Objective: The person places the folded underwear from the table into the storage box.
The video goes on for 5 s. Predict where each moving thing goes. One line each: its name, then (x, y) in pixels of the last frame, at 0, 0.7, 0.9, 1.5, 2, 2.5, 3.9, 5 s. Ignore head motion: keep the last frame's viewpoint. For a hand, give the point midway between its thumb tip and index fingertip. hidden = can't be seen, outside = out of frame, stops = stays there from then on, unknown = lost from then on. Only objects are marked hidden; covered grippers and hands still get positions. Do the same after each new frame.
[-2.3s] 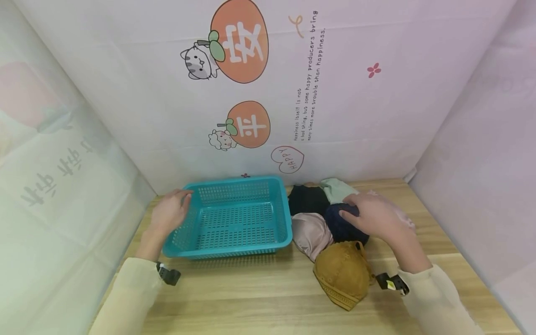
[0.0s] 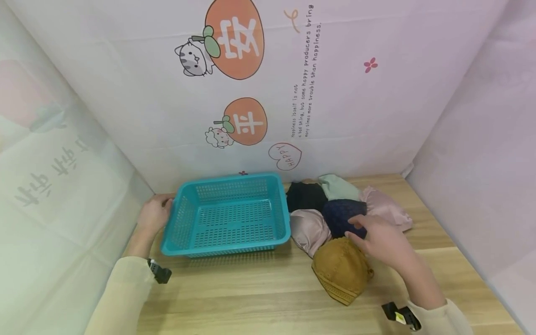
right hand: (353, 228) (356, 238) (356, 238) (357, 242) (357, 245) (358, 250) (351, 266) (351, 272)

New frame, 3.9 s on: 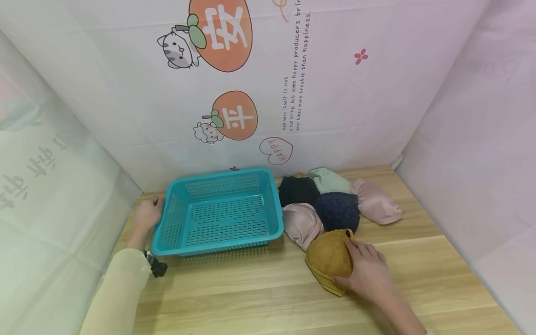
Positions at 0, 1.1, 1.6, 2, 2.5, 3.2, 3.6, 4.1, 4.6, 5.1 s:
mustard yellow folded bra: (331, 261) (326, 259) (330, 250) (330, 243) (327, 239) (316, 232) (301, 224) (286, 217) (272, 212) (264, 208)
right hand: (344, 259) (344, 265) (348, 257) (349, 250) (346, 246) (335, 239) (321, 230) (304, 219) (292, 216) (283, 213)

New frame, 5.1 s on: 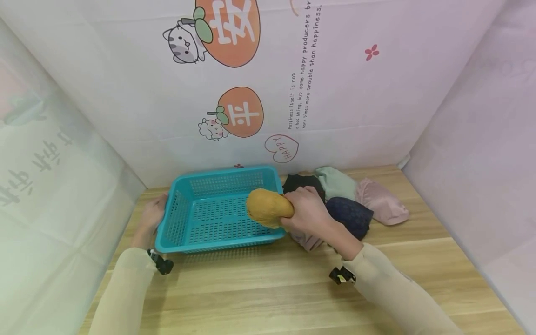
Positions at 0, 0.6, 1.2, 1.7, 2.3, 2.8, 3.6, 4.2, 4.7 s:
mustard yellow folded bra: (269, 207) (256, 209) (249, 213) (246, 219) (251, 221) stops
right hand: (288, 212) (275, 215) (266, 216) (263, 221) (263, 220) (271, 214) (284, 209) (292, 207) (301, 204)

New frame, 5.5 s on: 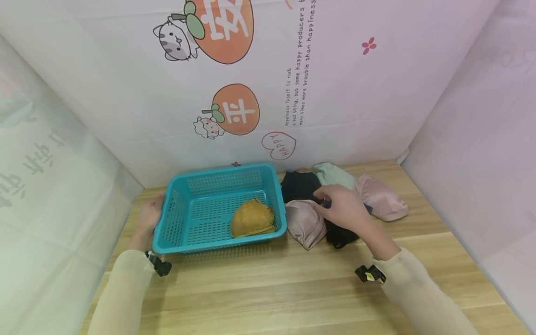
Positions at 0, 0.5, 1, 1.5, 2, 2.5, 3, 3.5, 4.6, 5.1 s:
navy blue folded bra: (344, 224) (344, 224) (344, 224) (344, 224) (344, 224) (344, 224) (346, 220) (341, 218) (340, 217) (345, 212)
right hand: (319, 201) (327, 200) (336, 201) (348, 202) (355, 206) (358, 211) (356, 215) (350, 219) (353, 221) (359, 217)

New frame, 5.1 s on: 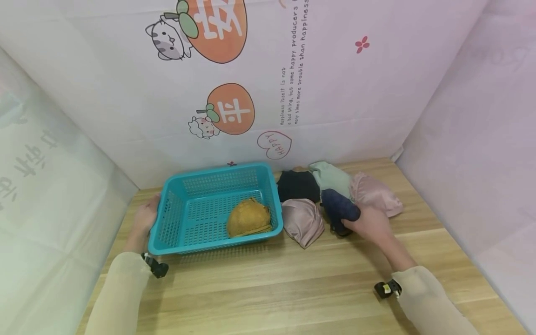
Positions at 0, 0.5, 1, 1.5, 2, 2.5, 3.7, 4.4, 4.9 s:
navy blue folded bra: (339, 209) (334, 199) (325, 193) (319, 189) (313, 186) (305, 182) (291, 178) (286, 176) (281, 175)
right hand: (354, 215) (348, 209) (340, 200) (333, 196) (328, 194) (321, 191) (306, 185) (301, 183) (297, 183)

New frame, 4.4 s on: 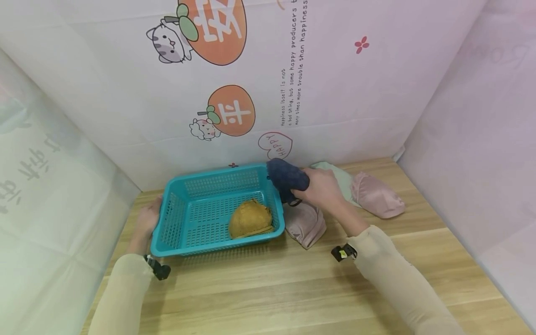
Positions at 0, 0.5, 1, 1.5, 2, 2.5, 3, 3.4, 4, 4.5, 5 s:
navy blue folded bra: (287, 177) (282, 176) (275, 176) (266, 177) (256, 179) (251, 179) (247, 179) (245, 179) (242, 180) (240, 184) (242, 191)
right hand: (302, 184) (298, 184) (291, 184) (281, 183) (273, 185) (268, 185) (264, 184) (262, 183) (258, 182) (257, 184) (258, 190)

